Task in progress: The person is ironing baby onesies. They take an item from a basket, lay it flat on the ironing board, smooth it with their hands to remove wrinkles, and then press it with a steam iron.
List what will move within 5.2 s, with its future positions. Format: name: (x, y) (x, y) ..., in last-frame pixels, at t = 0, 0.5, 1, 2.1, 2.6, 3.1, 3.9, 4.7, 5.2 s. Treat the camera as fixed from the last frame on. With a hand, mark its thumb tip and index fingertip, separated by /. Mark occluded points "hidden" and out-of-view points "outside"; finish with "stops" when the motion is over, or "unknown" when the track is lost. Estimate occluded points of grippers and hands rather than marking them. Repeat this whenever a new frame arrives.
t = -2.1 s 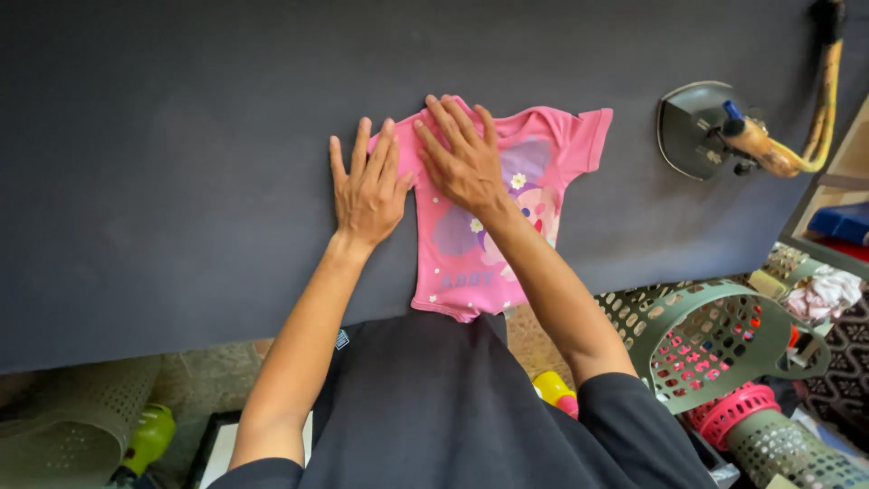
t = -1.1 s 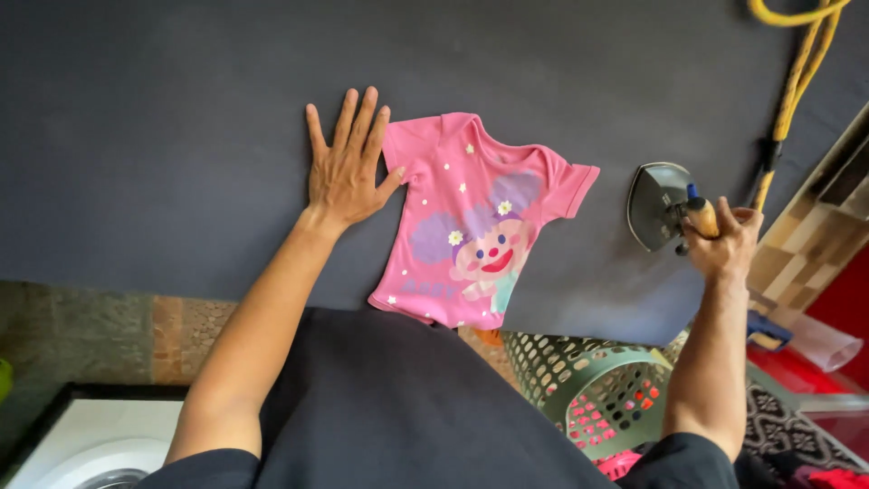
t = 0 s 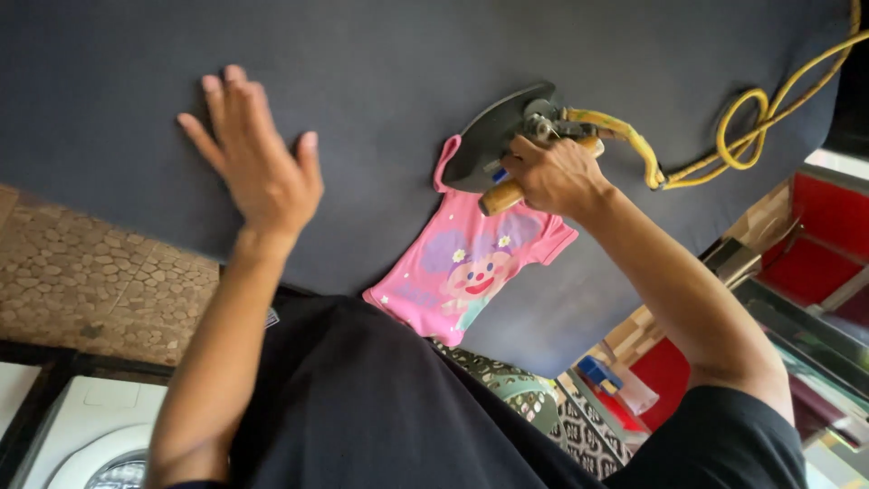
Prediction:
pink baby onesie: (464, 244) (464, 244) (464, 244) (464, 244) (464, 244) (457, 245) (504, 224) (464, 246) (443, 232)
steam iron with wooden handle: (505, 144) (512, 135) (528, 128) (486, 137) (563, 110) hidden hidden hidden hidden
left hand: (309, 135)/(247, 85) (318, 129)/(275, 80) (317, 130)/(282, 84) (319, 130)/(285, 85) (312, 135)/(296, 110) (432, 167)/(446, 145) (500, 114)/(484, 59) (389, 285)/(378, 266) (489, 275)/(513, 263)
right hand: (528, 177)/(518, 169) (526, 167)/(522, 162) (552, 156)/(534, 136) (495, 168)/(505, 177) (553, 140)/(555, 113) (502, 172)/(502, 164) unknown

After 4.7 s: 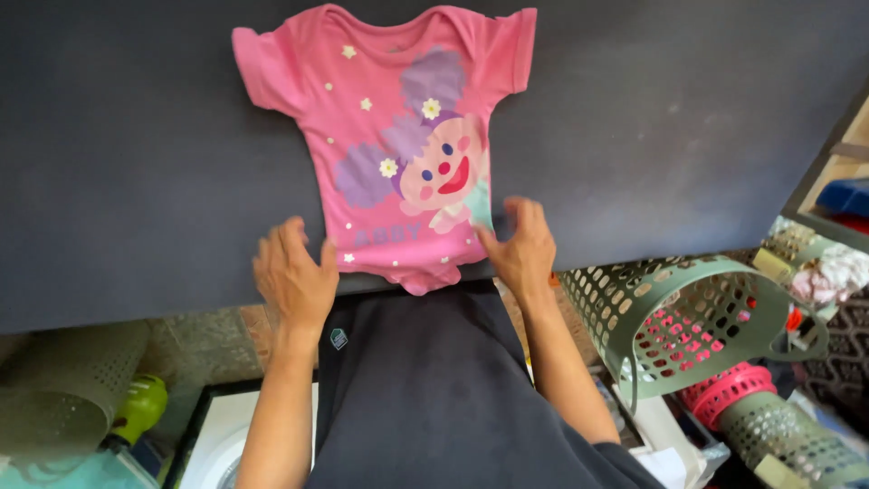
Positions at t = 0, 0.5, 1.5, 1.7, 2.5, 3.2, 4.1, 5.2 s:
steam iron with wooden handle: hidden hidden hidden hidden hidden (449, 139) (647, 108) (646, 173)
left hand: (338, 234)/(311, 223) (463, 156)/(481, 124) (500, 131)/(499, 138) (487, 119)/(494, 115) (386, 198)/(354, 150) (374, 245)/(337, 201) (332, 199)/(291, 169) (278, 48)/(216, 23)
right hand: (480, 228)/(505, 208) (427, 229)/(472, 187) (423, 234)/(473, 188) (425, 235)/(481, 183) (466, 12)/outside (475, 150)/(482, 141) (652, 102)/(718, 67) (472, 71)/(555, 17)

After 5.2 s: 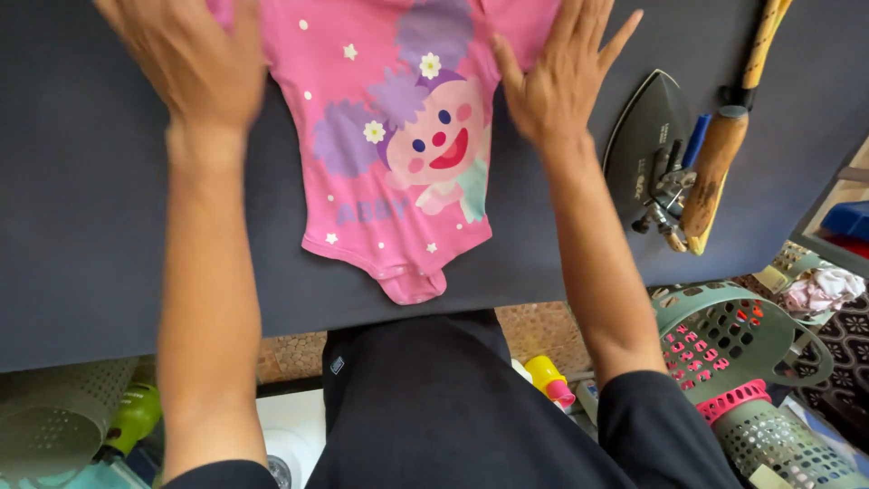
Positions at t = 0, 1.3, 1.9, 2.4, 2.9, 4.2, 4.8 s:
steam iron with wooden handle: (665, 160) (665, 160) (663, 148) (668, 151) (481, 133) (363, 234) (518, 142)
left hand: outside (393, 246)/(344, 194) (500, 189)/(503, 127) (466, 221)/(443, 157) (374, 231)/(318, 189) (214, 242)/(216, 234) (270, 261)/(271, 256)
right hand: (483, 40)/outside (429, 230)/(488, 164) (671, 137)/(696, 159) (680, 161)/(693, 174) (511, 144)/(526, 123) (387, 274)/(382, 255) (548, 165)/(552, 157)

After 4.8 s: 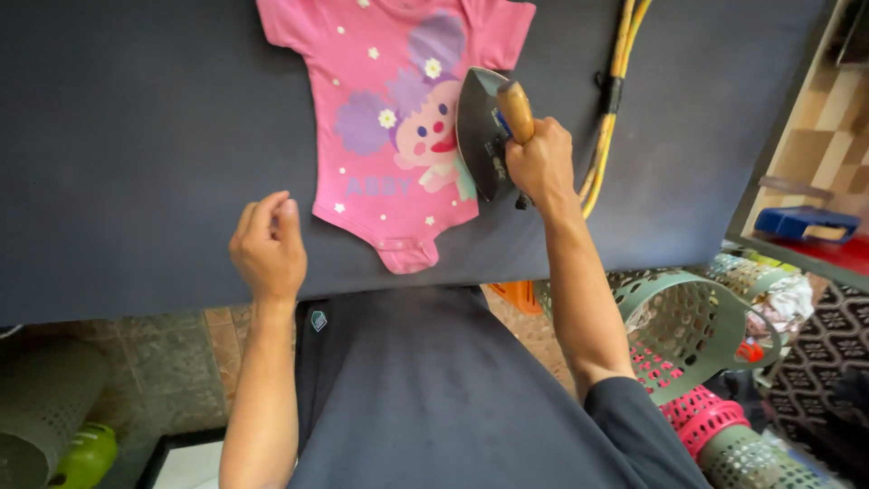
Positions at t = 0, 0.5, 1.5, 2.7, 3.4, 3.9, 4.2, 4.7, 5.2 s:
pink baby onesie: (396, 109) (384, 99) outside (307, 112) (306, 104) (299, 90) (303, 98) (304, 106) (309, 100)
steam iron with wooden handle: (494, 133) (619, 151) hidden (617, 125) stops
left hand: (289, 203)/(289, 200) (472, 218)/(480, 212) unknown
right hand: (519, 145)/(523, 142) (632, 166)/(669, 136) outside (351, 262)/(337, 238) (414, 21)/outside (433, 17)/(446, 10) (431, 21)/(456, 10) (406, 72)/(414, 63) (400, 33)/outside

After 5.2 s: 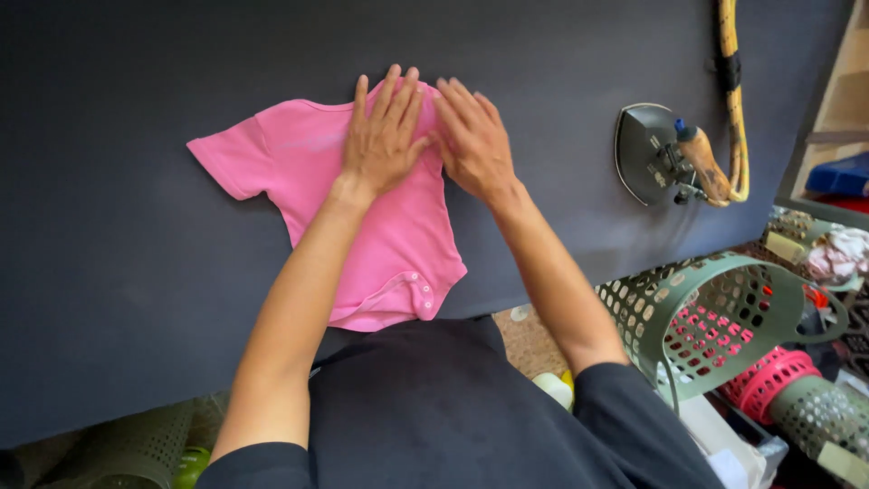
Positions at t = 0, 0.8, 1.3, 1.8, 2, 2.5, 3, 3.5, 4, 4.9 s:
steam iron with wooden handle: (663, 156) (663, 156) (661, 156) (435, 112) (461, 118) (496, 142) (494, 125) (465, 96) (456, 93) (526, 118)
left hand: (433, 137)/(422, 88) (446, 139)/(426, 82) (265, 258)/(212, 242) (393, 267)/(360, 245) (378, 272)/(344, 250) (375, 270)/(342, 247) (377, 231)/(355, 204) (365, 155)/(320, 95) (362, 154)/(311, 95) (391, 192)/(348, 147)
right hand: (444, 133)/(440, 97) (652, 141)/(731, 100) (686, 156)/(699, 157) (462, 107)/(471, 104) (484, 124)/(490, 118) (505, 158)/(510, 148) (517, 127)/(519, 125) (485, 95)/(485, 96) (473, 98)/(474, 97) (551, 120)/(553, 114)

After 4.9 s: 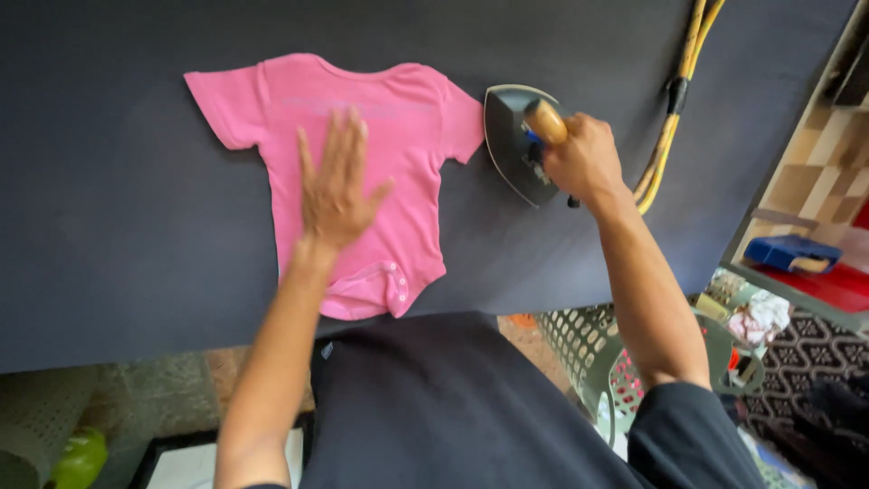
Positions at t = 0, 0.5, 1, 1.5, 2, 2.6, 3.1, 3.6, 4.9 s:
pink baby onesie: (356, 185) (356, 185) (356, 185) (356, 185) (354, 173) (358, 205) (357, 211) (360, 198) (357, 202)
steam iron with wooden handle: (530, 141) (508, 153) (616, 151) stops
left hand: (397, 180)/(365, 124) (382, 227)/(349, 189) (442, 169)/(434, 131) (462, 165)/(456, 84) (347, 270)/(334, 244) (295, 312)/(297, 312) (320, 330)/(314, 325) (285, 285)/(272, 293) (331, 248)/(300, 191)
right hand: (556, 146)/(559, 141) (533, 173)/(530, 162) (512, 157)/(529, 132) (467, 153)/(498, 107) (418, 287)/(431, 259) (405, 299)/(425, 279) (386, 340)/(390, 339) (367, 312)/(394, 259) (375, 235)/(429, 195)

